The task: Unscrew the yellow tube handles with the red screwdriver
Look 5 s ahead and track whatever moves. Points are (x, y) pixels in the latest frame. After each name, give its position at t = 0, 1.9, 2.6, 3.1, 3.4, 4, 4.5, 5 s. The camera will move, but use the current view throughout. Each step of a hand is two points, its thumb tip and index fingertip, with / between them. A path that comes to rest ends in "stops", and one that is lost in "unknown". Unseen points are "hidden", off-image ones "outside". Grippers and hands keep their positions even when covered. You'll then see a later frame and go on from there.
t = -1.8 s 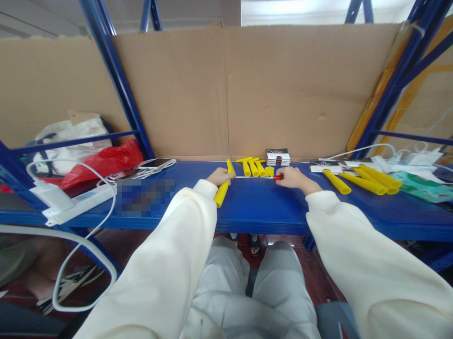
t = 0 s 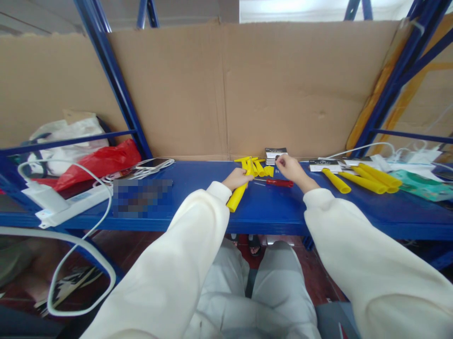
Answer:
yellow T-shaped scraper with tube handle: (241, 188) hidden (230, 180) (229, 179) (228, 182) stops
red-handled screwdriver: (270, 183) (270, 183) (270, 183) (270, 183) (270, 183) (270, 183) (274, 180) (273, 171)
right hand: (277, 163)/(274, 163) (288, 171)/(279, 171) (275, 171)/(271, 172) unknown

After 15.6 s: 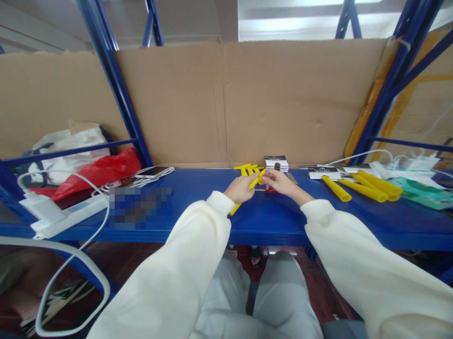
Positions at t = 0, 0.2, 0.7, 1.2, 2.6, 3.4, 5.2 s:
yellow T-shaped scraper with tube handle: (245, 193) (245, 193) (245, 193) (243, 193) (242, 194) (246, 194) (232, 183)
left hand: (252, 189)/(260, 173) (252, 189)/(260, 174) (252, 189)/(260, 174) (251, 187)/(255, 172) (251, 187)/(255, 170) (259, 186)/(261, 168) (239, 185)/(255, 180)
right hand: (257, 178)/(262, 179) (256, 177)/(263, 179) (257, 177)/(264, 179) (260, 175)/(265, 178) (276, 187)/(280, 186) (296, 183)/(292, 185) (279, 175)/(275, 180)

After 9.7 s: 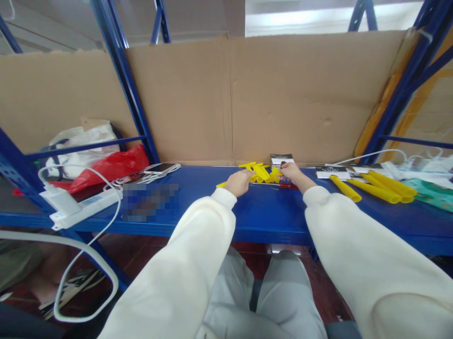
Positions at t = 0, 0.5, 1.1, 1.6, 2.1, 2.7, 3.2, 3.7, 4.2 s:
yellow T-shaped scraper with tube handle: (239, 180) (239, 180) (239, 180) (239, 181) (239, 180) (239, 180) (248, 177) (265, 168) (253, 161)
left hand: (246, 179)/(255, 174) (247, 179)/(256, 174) (246, 180)/(256, 173) (246, 180)/(256, 174) (246, 180)/(256, 174) (246, 180)/(256, 175) (246, 180)/(256, 165) (252, 180)/(256, 167) (249, 173)/(248, 163)
right hand: (275, 171)/(278, 167) (277, 173)/(276, 173) (282, 174)/(277, 174) (279, 176)/(274, 175) (280, 180)/(271, 176) (277, 181)/(269, 176) (251, 174)/(251, 168) (284, 154)/(282, 152) (284, 151)/(284, 153)

